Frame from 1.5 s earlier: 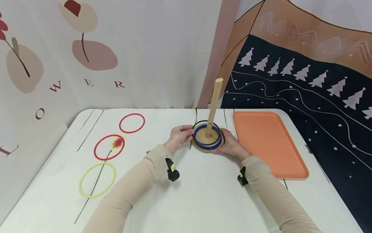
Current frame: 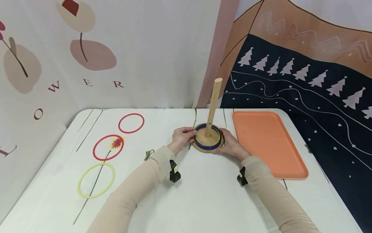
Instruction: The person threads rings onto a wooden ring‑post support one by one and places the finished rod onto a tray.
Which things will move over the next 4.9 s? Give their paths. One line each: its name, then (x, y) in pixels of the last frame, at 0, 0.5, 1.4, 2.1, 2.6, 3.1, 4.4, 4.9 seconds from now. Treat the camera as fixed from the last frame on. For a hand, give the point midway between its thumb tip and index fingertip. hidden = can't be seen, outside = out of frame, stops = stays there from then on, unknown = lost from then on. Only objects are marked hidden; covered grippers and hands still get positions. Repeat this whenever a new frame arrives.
yellow ring: (96, 181) (96, 181) (96, 181) (96, 181) (96, 181) (96, 181) (99, 179) (104, 177)
left hand: (190, 131) (185, 129) (155, 137) (117, 151) (94, 159) (88, 165) (88, 169) (90, 168)

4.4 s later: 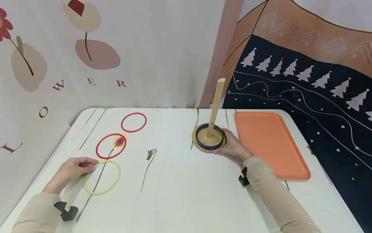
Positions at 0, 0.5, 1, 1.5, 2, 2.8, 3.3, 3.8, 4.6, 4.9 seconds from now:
yellow ring: (102, 177) (107, 175) (120, 145) (150, 112) (192, 90) (216, 98) (209, 123) (209, 132) (209, 135) (210, 135)
left hand: (91, 167) (93, 166) (105, 140) (133, 111) (173, 90) (194, 96) (190, 118) (191, 126) (194, 128) (194, 129)

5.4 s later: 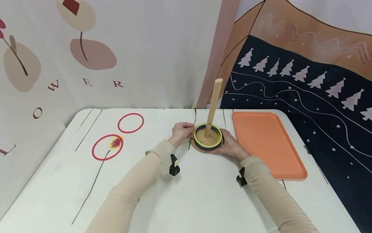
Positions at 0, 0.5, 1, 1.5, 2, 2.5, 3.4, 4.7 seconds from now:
red ring: (108, 148) (108, 148) (108, 148) (108, 148) (108, 148) (108, 148) (108, 148) (149, 113)
left hand: (190, 128) (181, 126) (162, 126) (125, 130) (97, 137) (89, 145) (88, 151) (128, 113)

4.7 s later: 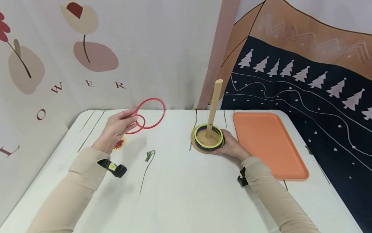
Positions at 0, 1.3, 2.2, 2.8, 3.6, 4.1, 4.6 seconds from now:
red ring: (150, 113) (211, 104) (208, 133) stops
left hand: (130, 113) (190, 103) (191, 127) (192, 129) (191, 129) (173, 122) (129, 122)

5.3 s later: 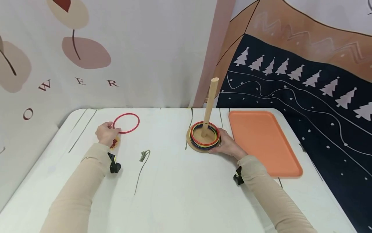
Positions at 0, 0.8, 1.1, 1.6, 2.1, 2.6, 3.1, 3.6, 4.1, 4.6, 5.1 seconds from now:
red ring: (126, 123) (128, 126) (129, 125) (135, 125) (153, 111) (175, 92) (202, 84) (207, 103) (205, 124) (205, 129) (205, 132)
left hand: (110, 126) (110, 130) (111, 130) (117, 127) (133, 113) (155, 93) (179, 85) (186, 102) (186, 120) (187, 125) (187, 127)

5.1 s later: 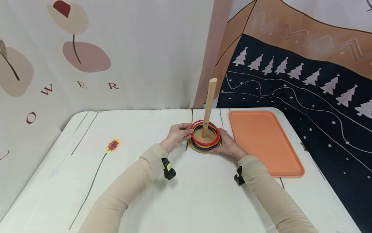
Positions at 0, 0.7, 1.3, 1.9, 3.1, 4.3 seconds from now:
black ring: (205, 138) (205, 138) (205, 138) (205, 138) (205, 138) (199, 132)
yellow ring: (205, 136) (205, 136) (205, 136) (205, 136) (205, 136) (199, 130)
red ring: (205, 134) (205, 134) (205, 134) (205, 134) (205, 134) (199, 128)
red ring: (205, 133) (206, 133) (205, 133) (205, 133) (205, 133) (199, 127)
wooden ring post with round base: (206, 119) (206, 119) (206, 119) (207, 119) (206, 119) (198, 110)
orange tray: (264, 142) (264, 142) (264, 142) (264, 142) (264, 142) (230, 144)
left hand: (187, 128) (186, 128) (195, 115) (203, 116) (203, 116) (194, 108)
right hand: (206, 140) (206, 140) (206, 140) (209, 140) (284, 139) (250, 143)

